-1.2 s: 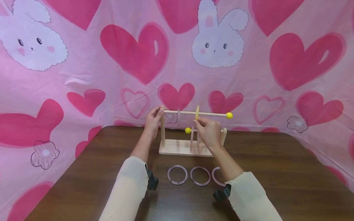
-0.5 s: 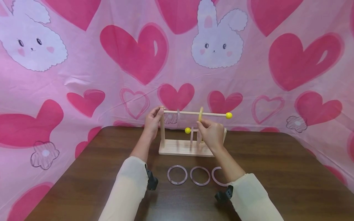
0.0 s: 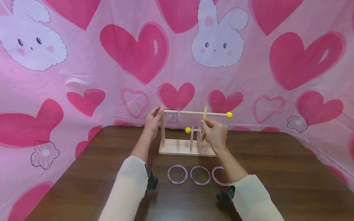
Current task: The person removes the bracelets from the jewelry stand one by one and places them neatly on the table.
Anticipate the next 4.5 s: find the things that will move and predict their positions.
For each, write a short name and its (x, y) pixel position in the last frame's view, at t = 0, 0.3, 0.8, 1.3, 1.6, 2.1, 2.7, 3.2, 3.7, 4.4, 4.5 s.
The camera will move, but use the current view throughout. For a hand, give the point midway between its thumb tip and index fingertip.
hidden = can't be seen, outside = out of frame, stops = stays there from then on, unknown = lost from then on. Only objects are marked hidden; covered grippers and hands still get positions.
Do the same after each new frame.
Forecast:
yellow bangle bracelet: (205, 115) (208, 116) (210, 116) (212, 116) (214, 116) (217, 116) (221, 117) (225, 117) (229, 118) (232, 120) (233, 121)
right hand: (203, 120) (205, 120) (209, 119) (214, 119) (216, 120) (220, 119) (225, 120) (229, 120) (233, 119) (238, 122) (238, 123)

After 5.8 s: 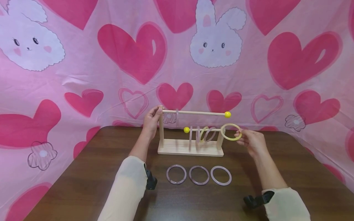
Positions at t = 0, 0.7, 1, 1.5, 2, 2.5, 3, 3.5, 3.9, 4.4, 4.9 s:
yellow bangle bracelet: (231, 132) (235, 142) (237, 148) (241, 160) (245, 170) (244, 174) stops
right hand: (240, 131) (242, 140) (244, 145) (246, 156) (248, 165) (248, 170) (247, 170) (248, 170) (248, 168) (248, 167) (246, 156)

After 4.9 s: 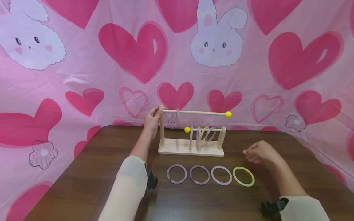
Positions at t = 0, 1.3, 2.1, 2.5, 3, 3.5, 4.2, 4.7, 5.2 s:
right hand: (246, 156) (232, 136) (216, 130) (207, 128) (195, 127) (183, 125) (176, 120) stops

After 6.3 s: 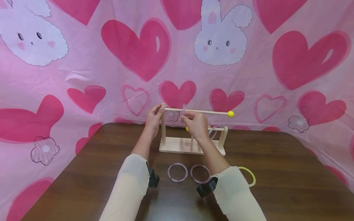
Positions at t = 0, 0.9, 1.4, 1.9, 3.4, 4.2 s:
translucent pale pink bangle bracelet: (184, 114) (189, 114) (191, 114) (193, 113) (205, 114) (211, 114)
right hand: (181, 115) (188, 115) (189, 115) (191, 116) (204, 117) (209, 118)

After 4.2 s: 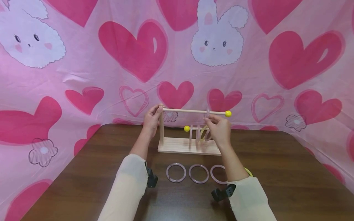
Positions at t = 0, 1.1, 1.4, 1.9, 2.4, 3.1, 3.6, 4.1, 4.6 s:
translucent pale pink bangle bracelet: (208, 114) (213, 114) (215, 115) (220, 115) (225, 114) (229, 115) (232, 118) (238, 119) (243, 122)
right hand: (206, 118) (214, 117) (217, 117) (223, 116) (228, 115) (234, 117) (239, 117) (246, 119) (254, 123)

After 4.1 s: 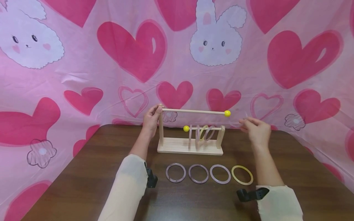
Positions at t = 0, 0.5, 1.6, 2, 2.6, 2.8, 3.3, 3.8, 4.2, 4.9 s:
translucent pale pink bangle bracelet: (237, 118) (243, 121) (252, 134) (255, 140) (260, 154) (263, 159) (265, 167) (266, 174) (267, 176) hidden
right hand: (245, 118) (253, 123) (263, 133) (265, 140) (271, 153) (273, 158) (275, 164) (275, 170) (277, 174) unknown

